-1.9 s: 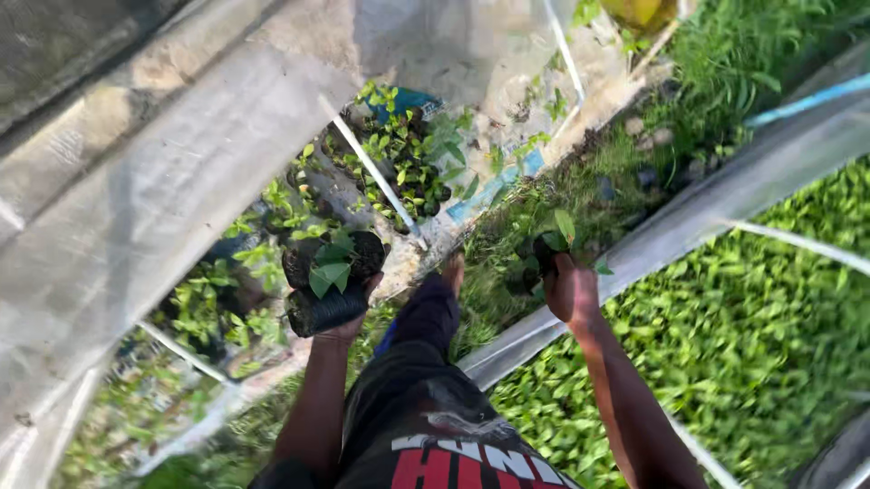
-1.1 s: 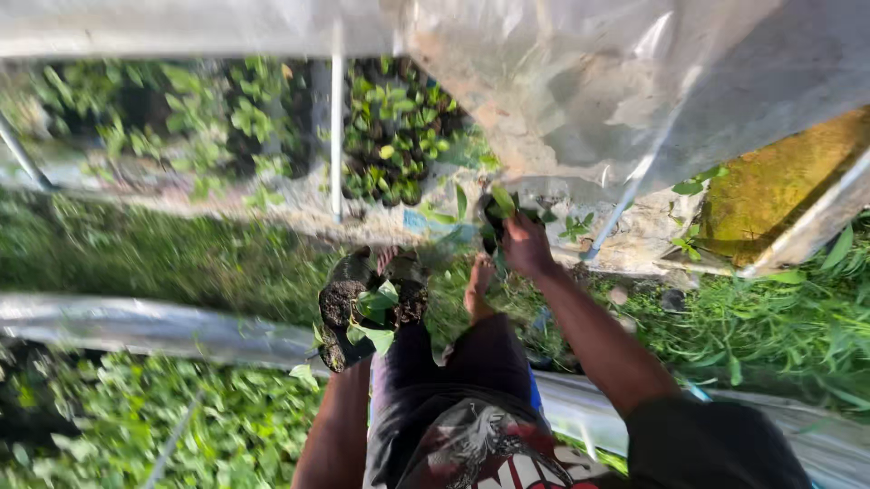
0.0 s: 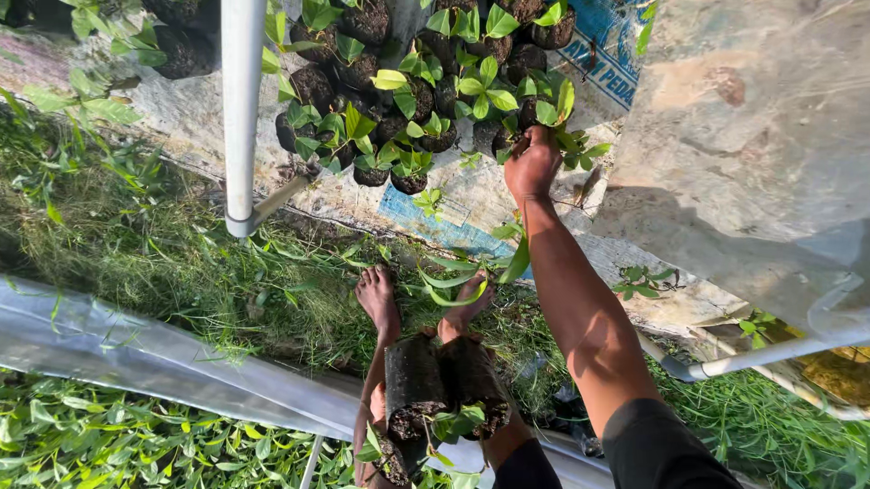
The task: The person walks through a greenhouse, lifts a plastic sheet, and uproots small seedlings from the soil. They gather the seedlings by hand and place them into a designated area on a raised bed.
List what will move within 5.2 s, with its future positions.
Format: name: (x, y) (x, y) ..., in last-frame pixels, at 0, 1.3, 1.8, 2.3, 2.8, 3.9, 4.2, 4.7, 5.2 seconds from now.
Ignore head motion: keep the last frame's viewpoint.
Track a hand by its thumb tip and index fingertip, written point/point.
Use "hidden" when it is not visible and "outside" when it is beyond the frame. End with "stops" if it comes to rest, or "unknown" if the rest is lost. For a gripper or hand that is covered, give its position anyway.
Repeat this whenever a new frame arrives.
seedling in black polybag: (415, 387) (361, 212) (380, 227) (405, 231) (438, 202) (565, 89) (561, 95) stops
seedling in black polybag: (476, 390) (444, 216) (455, 231) (471, 236) (497, 215) (478, 198) (492, 203) (530, 230) (544, 129)
seedling in black polybag: (400, 452) (372, 276) (377, 290) (393, 289) (411, 251) (436, 236) (451, 240) (459, 253) (453, 247)
seedling in black polybag: (538, 115) (536, 145) (559, 135) (581, 65) (612, 73) hidden hidden hidden hidden
left hand: (375, 280)/(373, 262) (429, 188)/(419, 176) (374, 184)/(400, 179) (373, 208)/(405, 208) (403, 181)/(434, 181) (435, 175)/(464, 173) (458, 177)/(486, 179) (459, 220)/(467, 203) (453, 206)/(471, 194)
right hand: (523, 142)/(526, 136) (527, 169)/(522, 177) (565, 151)/(555, 152) (587, 66)/(581, 73) (524, 236)/(538, 177) (547, 106)/(584, 74) (532, 201)/(556, 156) (509, 246)/(526, 202) (518, 141)/(555, 131)

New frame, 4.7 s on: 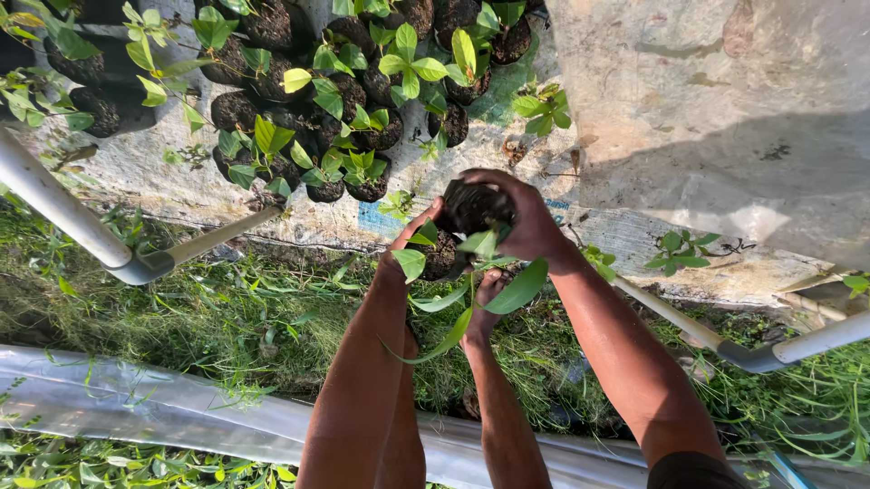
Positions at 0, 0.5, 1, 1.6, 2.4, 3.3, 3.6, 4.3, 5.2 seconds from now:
seedling in black polybag: (476, 211) (507, 89) (506, 88) (506, 88) (506, 88) hidden hidden hidden hidden
seedling in black polybag: (438, 254) (402, 249) (421, 234) (469, 208) (482, 146) (482, 146) (482, 146) hidden hidden
long-leaved green weed: (483, 288) (483, 288) (483, 288) (483, 288) (536, 427) (502, 376) (605, 478) hidden hidden
left hand: (430, 217)/(442, 196) (389, 201)/(423, 183) (403, 191)/(430, 184) (429, 226)/(440, 223) (499, 352)/(512, 324) (548, 449)/(550, 432) (500, 452)/(494, 433) outside outside
right hand: (464, 235)/(469, 176) (482, 111)/(524, 89) (493, 133)/(515, 107) (453, 227)/(470, 188) (488, 268)/(505, 268) (514, 306)/(518, 311) (592, 388)/(605, 387) unknown

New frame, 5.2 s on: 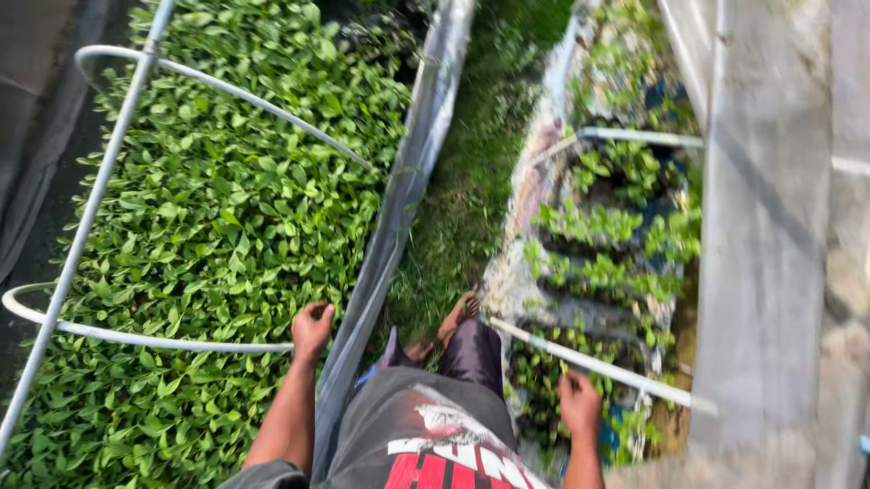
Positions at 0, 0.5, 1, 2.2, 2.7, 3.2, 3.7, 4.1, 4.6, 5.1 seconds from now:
left hand: (332, 302)/(325, 301) (393, 182)/(384, 189) outside outside outside outside outside outside outside outside
right hand: (561, 368)/(566, 364) (648, 163)/(652, 162) outside outside outside outside outside outside outside outside

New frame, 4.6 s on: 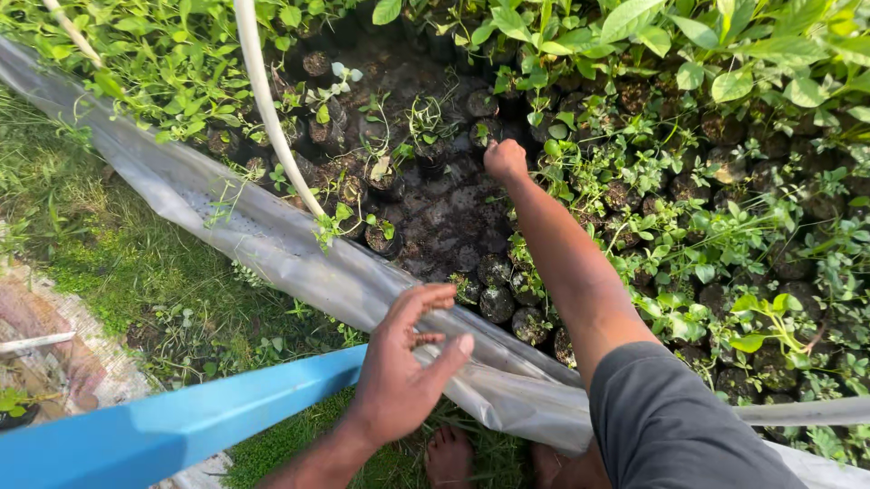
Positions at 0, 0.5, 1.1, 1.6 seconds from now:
small soil polybag with tiny sprout: (485, 134) (487, 137) (421, 194) (421, 194)
left hand: (468, 342)/(456, 292) (478, 307)/(463, 278) (467, 313)/(455, 285) (452, 311)/(439, 284)
right hand: (491, 142)/(501, 156) (492, 146)/(499, 152) (450, 164)/(457, 172) (485, 113)/(490, 123)

